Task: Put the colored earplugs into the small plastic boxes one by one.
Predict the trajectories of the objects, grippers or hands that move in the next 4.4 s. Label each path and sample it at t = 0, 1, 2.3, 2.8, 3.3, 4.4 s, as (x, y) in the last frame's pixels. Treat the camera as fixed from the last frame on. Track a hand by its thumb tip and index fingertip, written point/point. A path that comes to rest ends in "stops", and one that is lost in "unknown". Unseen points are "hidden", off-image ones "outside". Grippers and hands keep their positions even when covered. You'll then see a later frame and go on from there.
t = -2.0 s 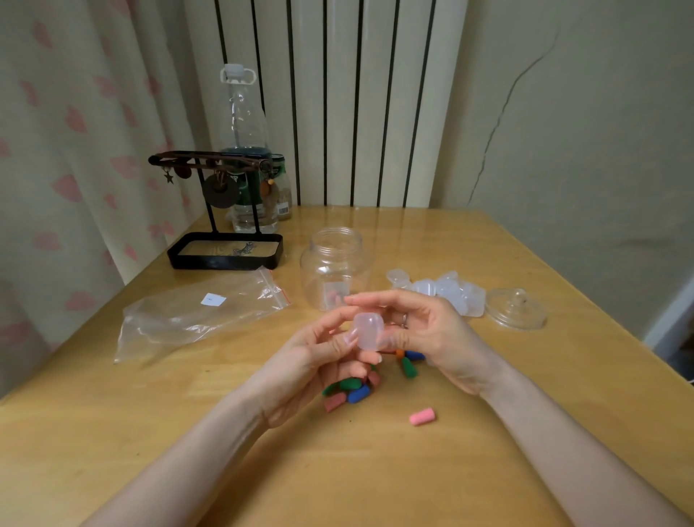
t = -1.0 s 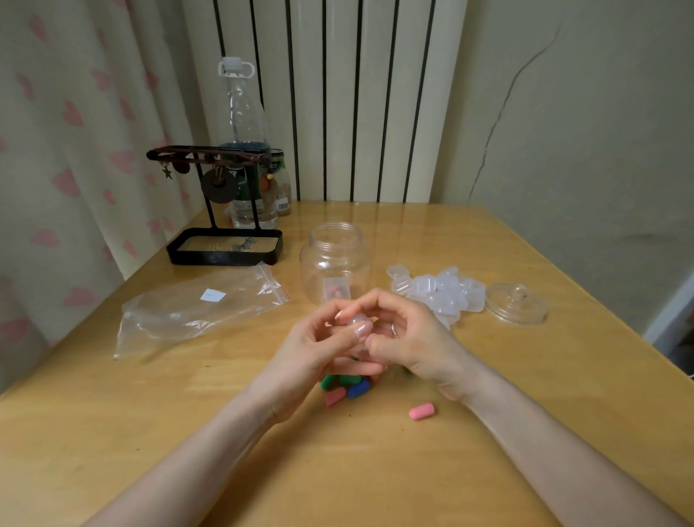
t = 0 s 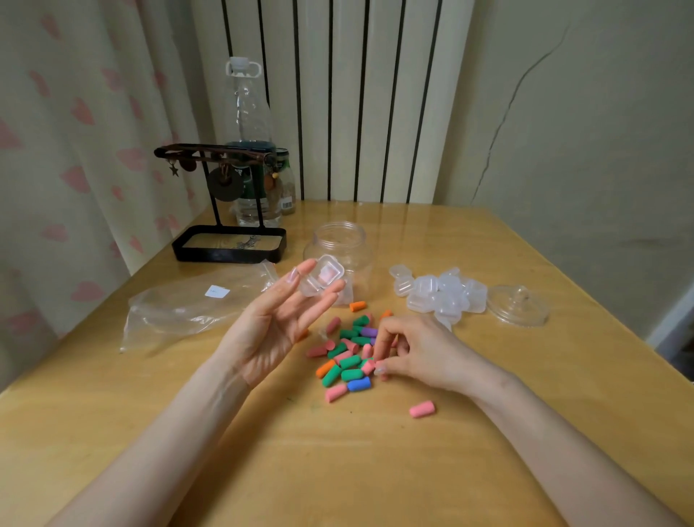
small clear plastic box: (322, 277) (361, 308) (361, 326) (331, 322) (332, 211) (320, 274)
small clear plastic box: hidden hidden hidden hidden (447, 309) (362, 325)
pink foam earplug: (370, 367) (364, 322) (358, 330) (344, 259) (334, 209) hidden
pink foam earplug: hidden (379, 338) (355, 318) hidden hidden hidden
left hand: (303, 278)/(323, 265) (357, 311)/(371, 292) (356, 313)/(381, 311) (333, 302)/(334, 314) (341, 210)/(331, 199) (371, 318)/(370, 310)
right hand: (377, 373)/(377, 362) (371, 325)/(369, 322) (358, 310)/(356, 311) (380, 319)/(372, 295) (431, 318)/(436, 298) (366, 343)/(357, 316)

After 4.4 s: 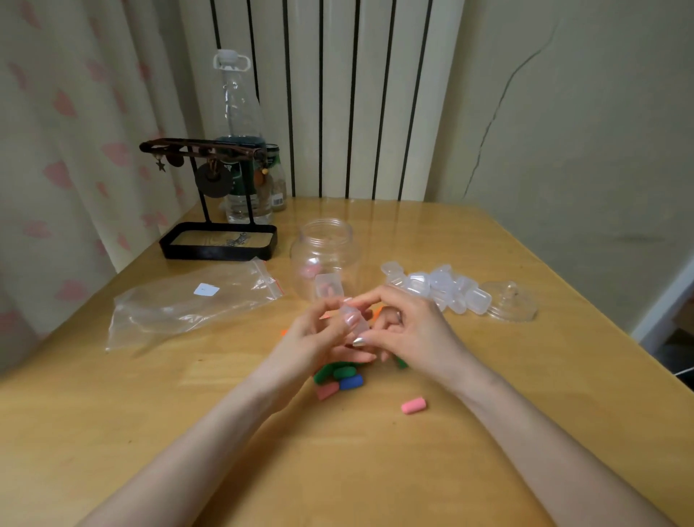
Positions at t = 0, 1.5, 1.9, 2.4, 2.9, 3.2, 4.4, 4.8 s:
small clear plastic box: (354, 323) (352, 319) (357, 328) (363, 329) (365, 305) (335, 285) (357, 307) (357, 306)
pink foam earplug: (413, 405) (413, 405) (413, 405) (413, 405) (413, 405) (413, 407) (349, 303) (349, 307)
pink foam earplug: (327, 389) (327, 389) (327, 389) (327, 389) (327, 389) (327, 389) (361, 306) (361, 299)
left hand: (362, 315)/(361, 307) (363, 320)/(383, 316) (364, 323)/(373, 305) (367, 325)/(383, 310) (349, 311)/(365, 294) (328, 290)/(335, 273) (356, 311)/(362, 299) (357, 320)/(367, 298)
right hand: (357, 341)/(349, 313) (349, 338)/(346, 299) (346, 354)/(353, 315) (364, 344)/(350, 318) (390, 302)/(365, 283) (412, 408)/(405, 379) (348, 305)/(364, 309) (346, 308)/(360, 312)

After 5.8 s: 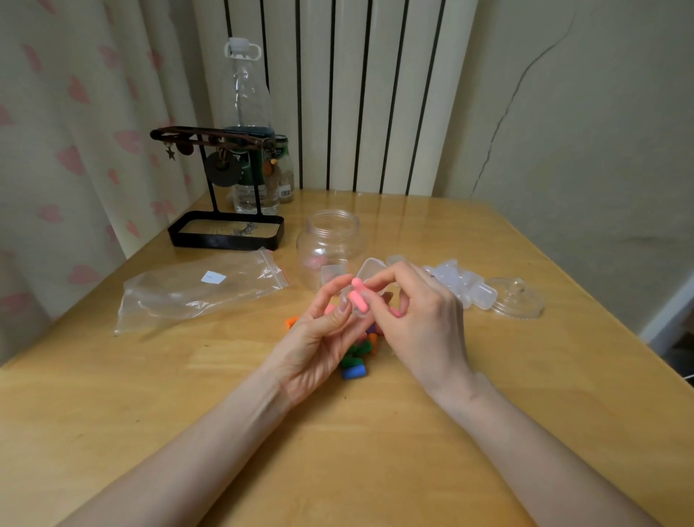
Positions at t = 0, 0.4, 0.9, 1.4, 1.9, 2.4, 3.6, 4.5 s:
small clear plastic box: (362, 293) (360, 292) (362, 290) (362, 301) (362, 291) (357, 297) (353, 266) (353, 266)
small clear plastic box: hidden hidden hidden hidden hidden hidden (440, 320) (372, 298)
pink foam earplug: (358, 284) (353, 282) (366, 291) (362, 296) (359, 289) (350, 297) hidden hidden
left hand: (361, 308)/(366, 278) (361, 305)/(375, 274) (363, 309)/(360, 279) (371, 321)/(364, 293) (370, 317)/(357, 287) (366, 309)/(362, 271) (319, 206)/(323, 197) (358, 293)/(382, 298)
right hand: (359, 283)/(374, 294) (359, 283)/(363, 284) (362, 292)/(357, 279) (359, 304)/(360, 293) (358, 292)/(374, 296) (360, 299)/(363, 296) (449, 316)/(422, 316) (359, 318)/(366, 291)

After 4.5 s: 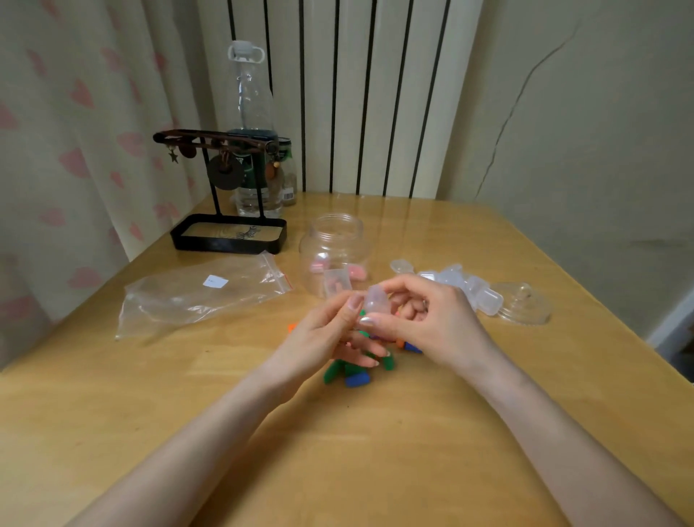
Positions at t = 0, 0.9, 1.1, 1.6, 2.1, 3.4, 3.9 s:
small clear plastic box: (376, 304) (366, 292) (371, 295) (372, 303) (385, 323) (375, 326) (378, 336)
left hand: (362, 299)/(386, 304) (362, 311)/(374, 267) (362, 311)/(378, 271) (371, 312)/(375, 274) (372, 331)/(383, 312) (383, 347)/(390, 312) (383, 362)/(389, 329)
right hand: (363, 325)/(370, 297) (373, 311)/(373, 266) (379, 302)/(378, 266) (371, 319)/(371, 287) (387, 326)/(365, 322) (375, 330)/(359, 320) (374, 344)/(358, 357)

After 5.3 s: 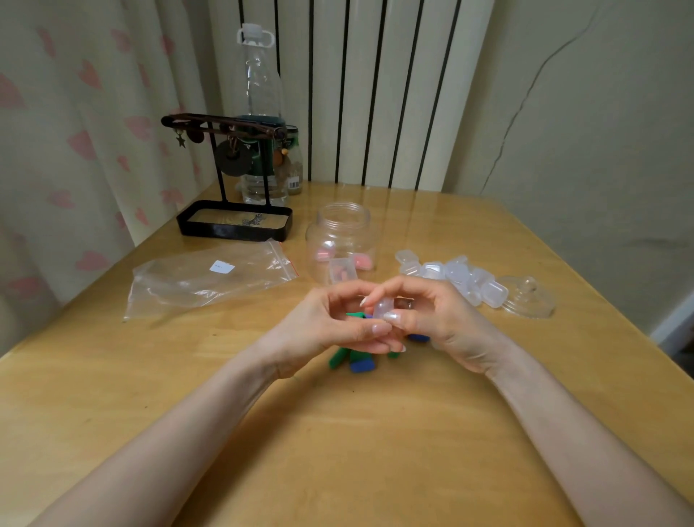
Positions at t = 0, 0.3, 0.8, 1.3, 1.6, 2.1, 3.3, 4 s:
small clear plastic box: (383, 311) (380, 305) (373, 303) (375, 308) (376, 309) (383, 323) (340, 273) (356, 300)
green foam earplug: hidden hidden hidden hidden hidden hidden (359, 344) (368, 305)
left hand: (389, 331)/(400, 303) (394, 337)/(402, 288) (382, 295)/(401, 293) (382, 292)/(398, 316) (384, 306)/(390, 313) (390, 316)/(398, 317) (353, 289)/(336, 261) (371, 320)/(350, 280)
right hand: (383, 317)/(368, 307) (387, 297)/(366, 288) (376, 326)/(360, 286) (373, 330)/(371, 287) (375, 328)/(375, 287) (369, 342)/(389, 309) (369, 340)/(365, 335) (383, 309)/(365, 297)

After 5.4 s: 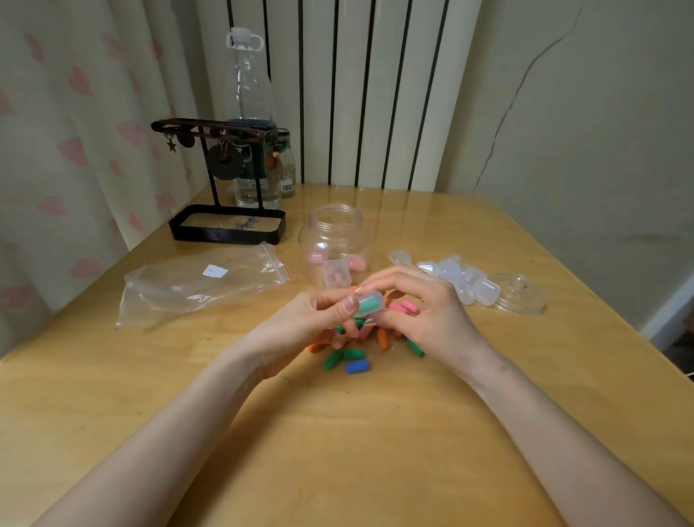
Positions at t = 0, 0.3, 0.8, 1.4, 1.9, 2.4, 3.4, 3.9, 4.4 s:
small clear plastic box: (369, 303) (383, 287) (335, 250) stops
small clear plastic box: (418, 282) (418, 282) (418, 282) (421, 277) (364, 296) (372, 297) (369, 309) stops
green foam earplug: (370, 305) (384, 287) (335, 250) stops
left hand: (370, 301)/(379, 314) (328, 267)/(336, 276) (315, 273)/(320, 273) (326, 284)/(333, 284) (376, 317)/(377, 283) (392, 330)/(384, 291) (391, 337)/(391, 294) (375, 334)/(381, 305) (382, 336)/(389, 293)
right hand: (368, 315)/(361, 295) (380, 298)/(379, 288) (364, 206)/(365, 184) (414, 287)/(406, 268) (369, 326)/(359, 280) (383, 304)/(369, 283) (369, 327)/(365, 299) (371, 331)/(350, 302) (380, 321)/(356, 287)

